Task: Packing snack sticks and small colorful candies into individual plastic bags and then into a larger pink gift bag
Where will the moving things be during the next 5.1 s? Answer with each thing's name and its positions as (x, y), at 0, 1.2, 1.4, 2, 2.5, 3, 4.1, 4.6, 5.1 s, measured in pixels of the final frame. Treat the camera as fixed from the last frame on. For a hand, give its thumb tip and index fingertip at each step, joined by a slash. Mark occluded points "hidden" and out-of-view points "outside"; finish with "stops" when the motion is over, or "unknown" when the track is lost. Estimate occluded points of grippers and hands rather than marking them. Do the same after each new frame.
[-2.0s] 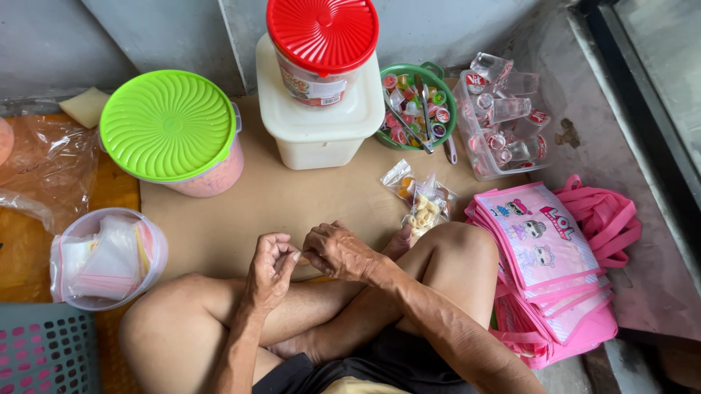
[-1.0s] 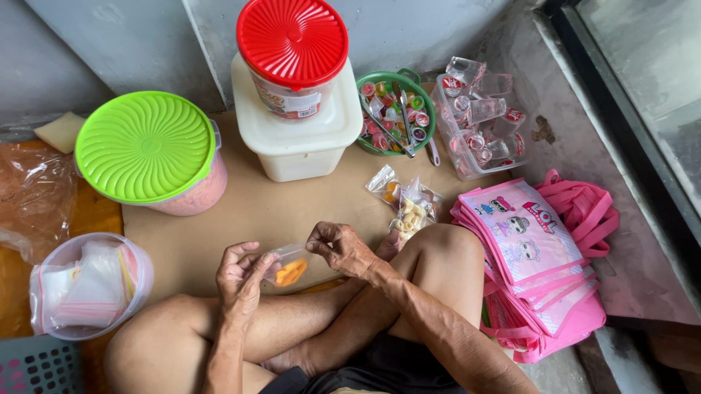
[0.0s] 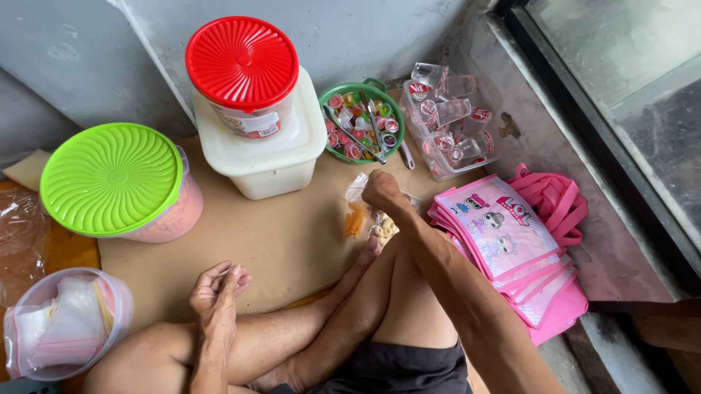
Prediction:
pink gift bag: (495, 228) (503, 223) (508, 223) (383, 245) (280, 302) (297, 296) (278, 258) (269, 252) (267, 251)
left hand: (237, 269)/(230, 264) (245, 268)/(241, 264) (246, 270)/(243, 266) (266, 283)/(302, 277) (286, 302)/(274, 264) (290, 318)/(272, 272) (212, 302)/(209, 258) (206, 282)/(207, 247) (223, 286)/(223, 254)
right hand: (375, 189)/(373, 187) (483, 243)/(484, 243) (506, 230)/(495, 226) (441, 296)/(424, 274) (285, 285)/(275, 279) (293, 294)/(280, 286) (357, 229)/(337, 228) (325, 231)/(311, 218) (393, 160)/(392, 164)

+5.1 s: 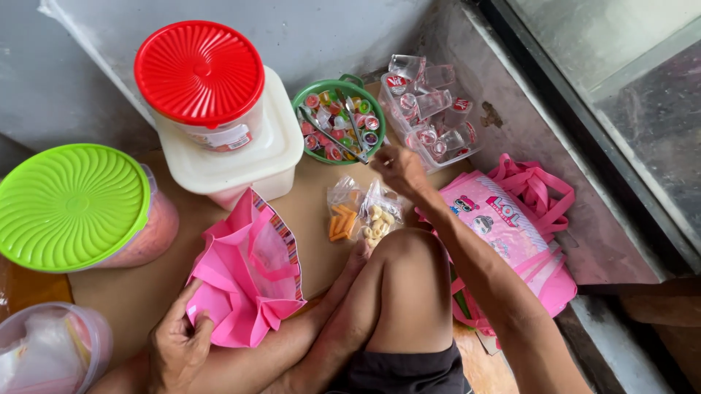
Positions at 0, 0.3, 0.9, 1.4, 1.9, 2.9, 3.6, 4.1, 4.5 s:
pink gift bag: (246, 274) (257, 273) (253, 272) (232, 285) (247, 278) (243, 288) (254, 273) (257, 275) (262, 279)
sealed clear water cup: (432, 104) (432, 104) (431, 112) (234, 270) (258, 250) (240, 253) stops
small bag of colorful jelly candies: (344, 193) (344, 193) (344, 193) (344, 193) (344, 193) (344, 193) (337, 197) (337, 215) (343, 226)
left hand: (204, 316)/(200, 281) (210, 315)/(204, 281) (213, 319)/(202, 284) (197, 332)/(184, 295) (201, 341)/(182, 302) (201, 320)/(183, 276) (202, 319)/(208, 288) (264, 335)/(269, 326) (279, 342)/(283, 321)
right hand: (373, 163)/(372, 166) (445, 111)/(457, 105) (446, 107)/(459, 113) (226, 234)/(231, 240) (261, 248)/(271, 225) (300, 363)/(273, 330) (347, 191)/(344, 196) (334, 203)/(337, 204) (350, 222)/(337, 218)

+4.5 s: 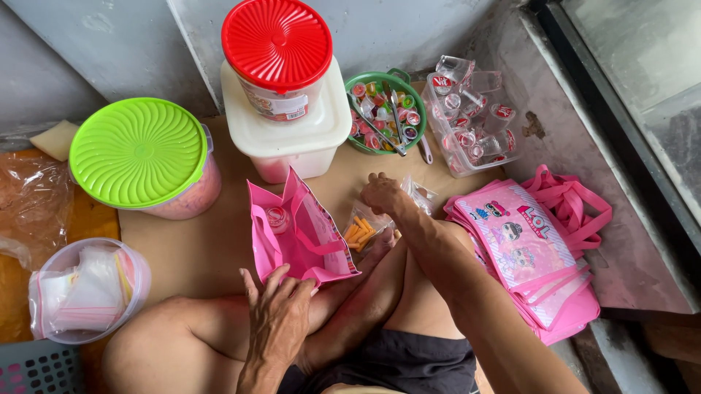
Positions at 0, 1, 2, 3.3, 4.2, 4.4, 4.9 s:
small bag of orange snack sticks: (358, 231) (358, 231) (346, 176) (306, 256) stops
small bag of colorful jelly candies: (372, 210) (302, 258) (295, 263) hidden hidden hidden hidden
small bag of pale ring snacks: (412, 197) (412, 197) (412, 197) (407, 186) (317, 236) stops
small bag of brown snacks: (423, 197) (423, 197) (423, 197) (423, 197) (423, 197) (409, 194) (425, 184)
left hand: (309, 297)/(314, 279) (304, 305)/(310, 300) (307, 307)/(315, 300) (313, 303)/(321, 294) (317, 304)/(324, 300) (330, 304)/(319, 288) (275, 264)/(244, 250)
right hand: (380, 206)/(368, 201) (299, 250)/(303, 247) (371, 157)/(359, 155) (411, 182)/(416, 183) (398, 187)/(408, 180) (408, 210)/(411, 178) (414, 183)/(425, 177)

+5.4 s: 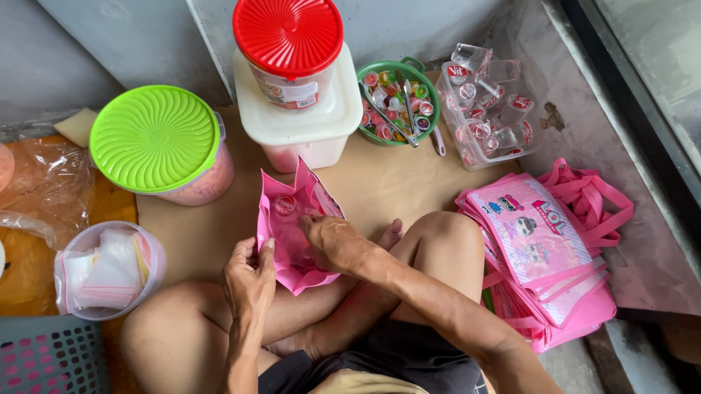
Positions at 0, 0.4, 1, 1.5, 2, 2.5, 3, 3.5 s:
pink gift bag: (298, 230) (303, 231) (299, 240) (301, 241) (300, 235) (307, 239) (276, 268) outside
small bag of brown snacks: (298, 236) (316, 244) hidden hidden hidden hidden hidden hidden
left hand: (269, 242)/(259, 240) (273, 248)/(267, 238) (285, 245)/(281, 229) (290, 243)/(286, 226) (293, 241)/(292, 224) (295, 227)/(290, 231) (240, 243)/(245, 249) unknown
right hand: (307, 248)/(302, 223) (332, 215)/(336, 203) (302, 233)/(299, 229) (301, 232)/(296, 227) (297, 237)/(296, 225) (314, 234)/(303, 230) (330, 220)/(330, 213) (319, 232)/(321, 231)

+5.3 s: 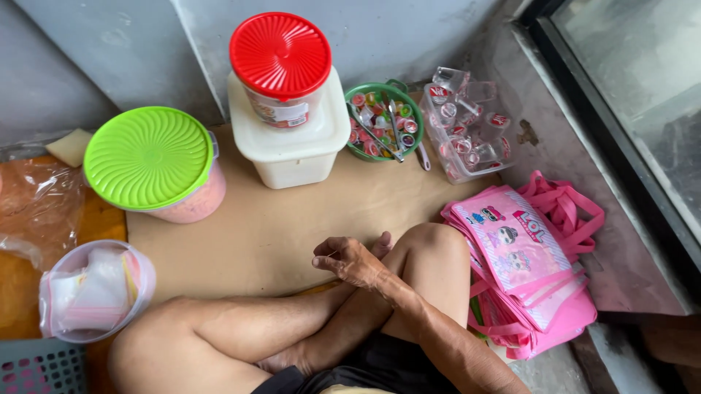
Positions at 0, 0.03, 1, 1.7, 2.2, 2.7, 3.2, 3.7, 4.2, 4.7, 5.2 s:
empty clear zip bag: hidden hidden hidden hidden (84, 294) (63, 288) (264, 264) (272, 270) (276, 273) (277, 270) (211, 246)
right hand: (314, 260)/(315, 254) (317, 258)/(320, 251) (440, 211)/(440, 205) (343, 276)/(339, 263) (347, 279)/(342, 262) (348, 276)/(344, 262) (292, 273)/(287, 275) (287, 274)/(293, 279) (296, 268)/(299, 270) (324, 219)/(333, 206) (316, 160)/(325, 156)

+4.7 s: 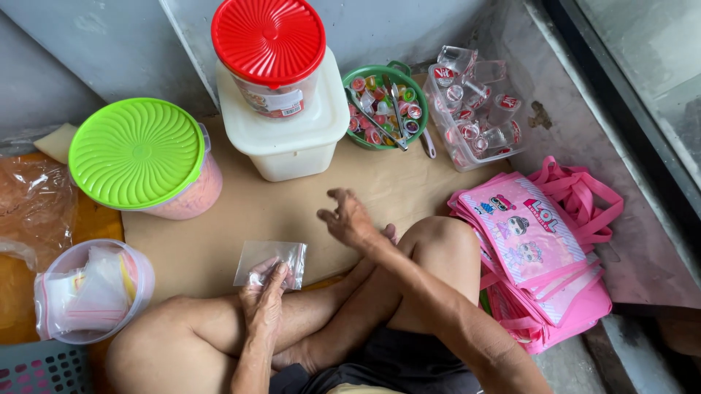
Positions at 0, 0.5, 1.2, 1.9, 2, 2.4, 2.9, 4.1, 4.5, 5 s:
empty clear zip bag: (271, 265) (200, 242) (163, 221) (196, 249) (198, 253) (216, 274) (244, 286) (268, 281) (269, 273) (256, 290)
green basket of jelly cups with tongs: (384, 107) (384, 107) (379, 107) (341, 196) (328, 215) (312, 240) stops
left hand: (283, 266)/(275, 259) (186, 242)/(199, 233) (156, 218)/(164, 217) (202, 243)/(201, 245) (211, 246)/(206, 248) (240, 267)/(230, 267) (264, 270)/(259, 271) (291, 298)/(274, 284) (267, 299)/(262, 282) (241, 321)/(259, 293)
right hand: (319, 211)/(329, 197) (308, 148)/(319, 143) (354, 154)/(364, 136) (318, 245)/(318, 239) (305, 267)/(303, 261) (277, 305)/(284, 295) (272, 284)/(276, 281) (287, 278)/(291, 274) (291, 286)/(292, 276) (281, 290)/(292, 281)

